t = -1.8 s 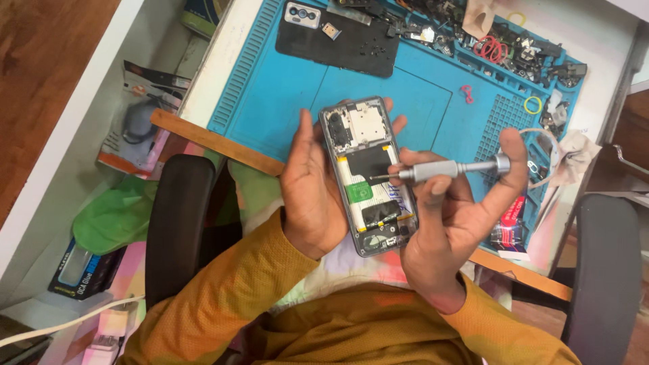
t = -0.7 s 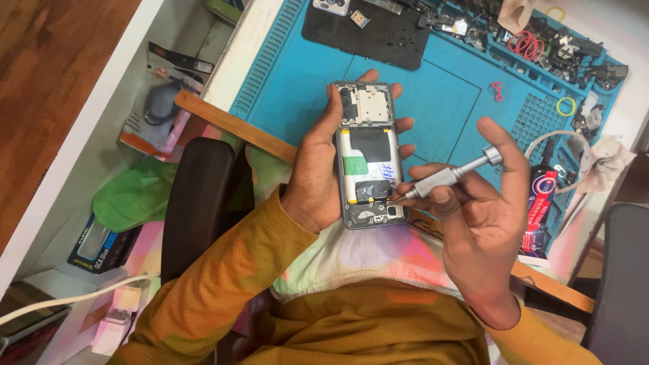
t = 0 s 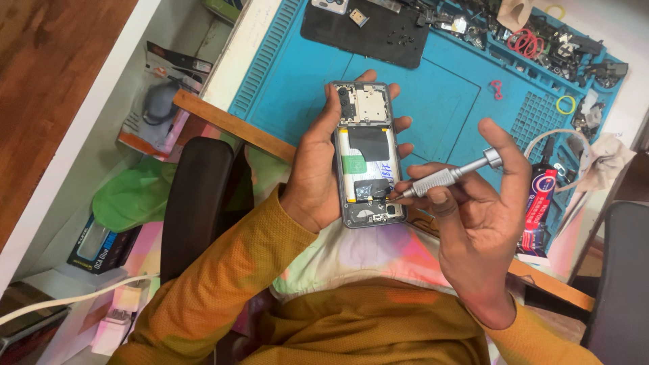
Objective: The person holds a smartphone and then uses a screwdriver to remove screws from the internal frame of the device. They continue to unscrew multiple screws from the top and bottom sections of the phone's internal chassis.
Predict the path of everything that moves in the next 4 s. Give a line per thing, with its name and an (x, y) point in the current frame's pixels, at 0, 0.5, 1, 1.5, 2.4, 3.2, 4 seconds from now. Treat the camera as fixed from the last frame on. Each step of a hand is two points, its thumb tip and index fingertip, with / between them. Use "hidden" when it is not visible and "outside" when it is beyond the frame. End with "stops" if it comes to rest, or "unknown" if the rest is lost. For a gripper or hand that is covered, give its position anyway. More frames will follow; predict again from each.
opened smartphone with exposed battery: (368, 155) (367, 155) (364, 153) (364, 155) (364, 155) (367, 156) (396, 177)
silver precision screwdriver: (446, 177) (445, 180) (416, 197) (423, 194) (420, 197) (470, 169) (622, 119)
left hand: (325, 86)/(377, 71) (322, 88)/(374, 72) (322, 88)/(368, 70) (318, 90)/(366, 72) (316, 91)/(364, 72) (324, 88)/(374, 70) (364, 95)/(439, 90)
right hand: (434, 188)/(487, 128) (431, 195)/(485, 140) (417, 206)/(441, 162) (415, 208)/(447, 150) (409, 211)/(440, 160) (471, 185)/(526, 113) (634, 111)/(632, 111)

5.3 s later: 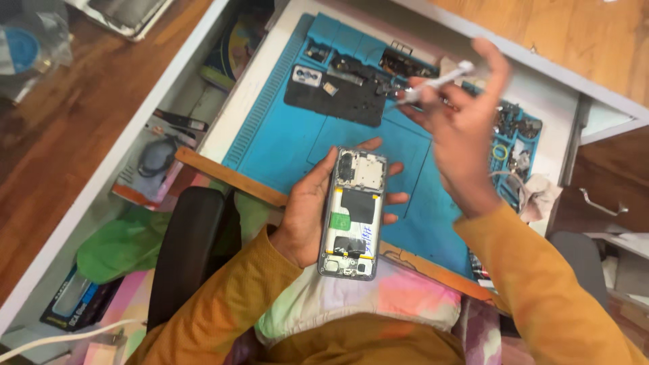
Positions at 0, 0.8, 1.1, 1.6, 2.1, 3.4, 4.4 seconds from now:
opened smartphone with exposed battery: (354, 213) (392, 182) (400, 183) (390, 184) stops
silver precision screwdriver: (430, 84) (413, 74) (409, 76) (403, 78) (421, 94) (426, 85) (384, 119)
left hand: (332, 146)/(382, 142) (399, 143)/(388, 130) (406, 156)/(389, 119) (400, 160)/(383, 132) (389, 141)/(375, 130) (314, 66)/(315, 74) (328, 75)/(321, 81)
right hand: (427, 92)/(466, 55) (407, 77)/(431, 32) (401, 82)/(422, 37) (398, 78)/(422, 37) (425, 83)/(435, 65) (429, 86)/(447, 60) (376, 120)/(391, 116)

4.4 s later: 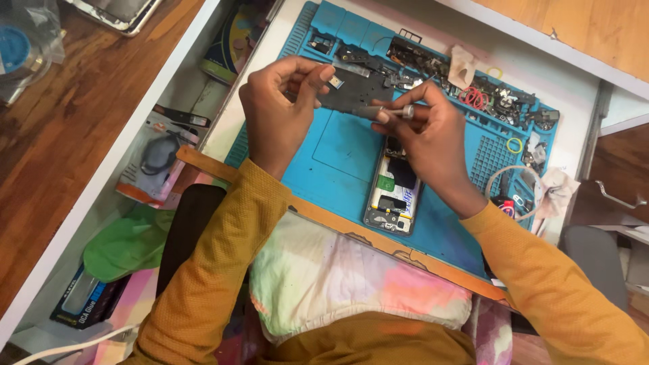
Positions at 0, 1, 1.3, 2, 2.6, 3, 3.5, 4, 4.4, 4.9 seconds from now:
silver precision screwdriver: (391, 113) (411, 107) (449, 115) (477, 153) (481, 146) (467, 145) (460, 146) stops
left hand: (333, 67)/(326, 73) (367, 117)/(369, 115) (381, 126)/(386, 123) (392, 150)/(403, 147) (394, 148)/(403, 147) (381, 149)/(382, 149) (386, 180)/(391, 174) stops
right hand: (384, 113)/(399, 109) (431, 100)/(430, 98) (467, 109)/(466, 87) (477, 159)/(527, 116) (488, 153)/(538, 110) (471, 145)/(492, 111) (466, 146)/(486, 113) (464, 146)/(490, 109) stops

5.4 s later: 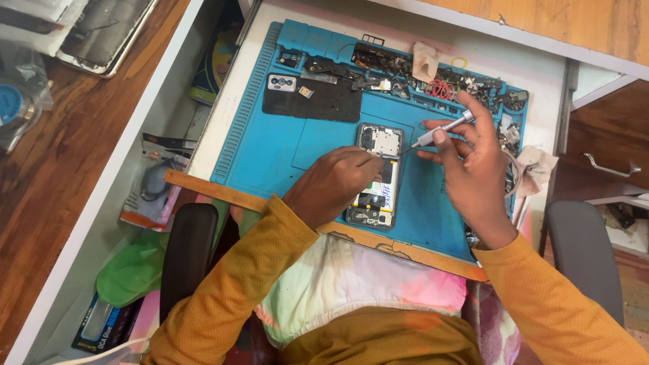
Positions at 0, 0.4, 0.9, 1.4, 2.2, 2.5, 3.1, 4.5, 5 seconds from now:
silver precision screwdriver: (436, 134) (419, 137) (418, 136) (414, 138) (420, 132) (420, 131) (415, 134) (434, 149) (428, 148)
left hand: (371, 180)/(372, 174) (372, 179)/(371, 175) (369, 179)/(371, 176) (369, 176)/(370, 174) (351, 156)/(352, 153) (357, 158)/(351, 156) (361, 166)/(357, 162) (362, 162)/(374, 156) (362, 162)/(373, 157)
right hand: (438, 132)/(457, 93) (422, 139)/(424, 96) (418, 148)/(415, 103) (425, 148)/(413, 101) (415, 142)/(413, 102) (422, 140)/(413, 102) (418, 145)/(412, 99) (418, 161)/(471, 106) (411, 157)/(460, 105)

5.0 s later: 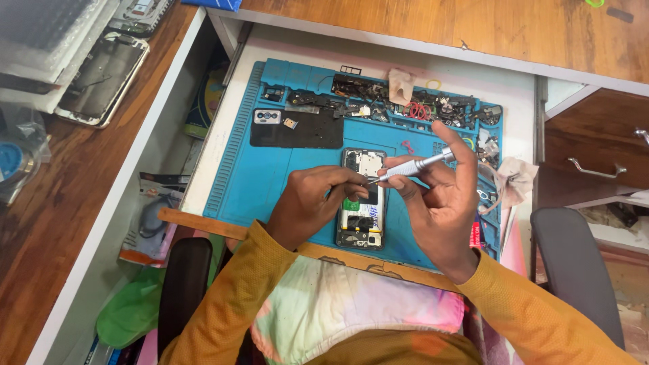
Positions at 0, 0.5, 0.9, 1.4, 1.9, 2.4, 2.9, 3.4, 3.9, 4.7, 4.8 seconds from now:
silver precision screwdriver: (410, 167) (412, 168) (417, 142) (400, 149) (397, 150) (383, 159) (378, 159) (376, 159) (379, 159) (376, 163) (385, 159)
left hand: (351, 184)/(361, 178) (352, 186)/(362, 180) (332, 180)/(341, 176) (336, 184)/(340, 181) (337, 185)/(339, 183) (337, 184)/(339, 182) (341, 184)/(341, 180) (347, 185)/(340, 184) (346, 185)/(340, 182) (341, 183)/(341, 179) (346, 182)/(347, 176)
right hand: (394, 177)/(436, 125) (396, 180)/(443, 126) (407, 142)/(435, 100) (390, 148)/(415, 106) (385, 152)/(410, 106) (378, 165)/(385, 124) (382, 168)/(371, 130) (390, 166)/(373, 126) (377, 167)/(371, 131) (383, 170)/(371, 134) (382, 169)/(390, 125)

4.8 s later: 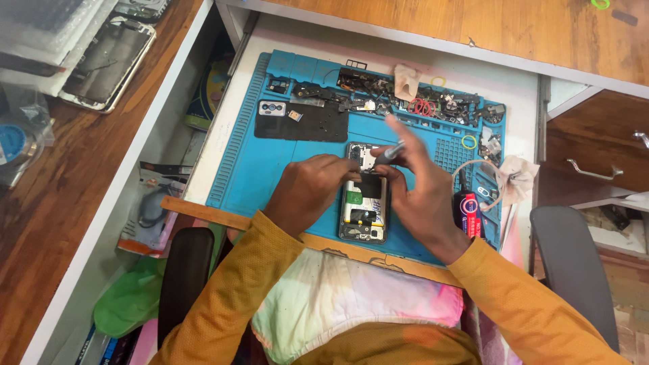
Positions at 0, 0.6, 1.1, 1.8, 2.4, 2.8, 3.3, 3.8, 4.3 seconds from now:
silver precision screwdriver: (388, 154) (412, 155) (410, 151) (394, 147) (393, 147) (390, 149) (370, 148) (370, 146) (366, 153)
left hand: (349, 177)/(350, 170) (349, 174)/(362, 169) (349, 167)/(356, 161) (338, 149)/(330, 153) (346, 157)/(333, 159) (347, 158)/(333, 161) (344, 158)/(331, 162) stops
right hand: (385, 164)/(395, 120) (397, 169)/(445, 113) (399, 160)/(442, 110) (387, 151)/(415, 109) (386, 152)/(413, 107) (381, 156)/(403, 109) (383, 151)/(362, 115) (375, 156)/(364, 110) (372, 163)/(355, 125)

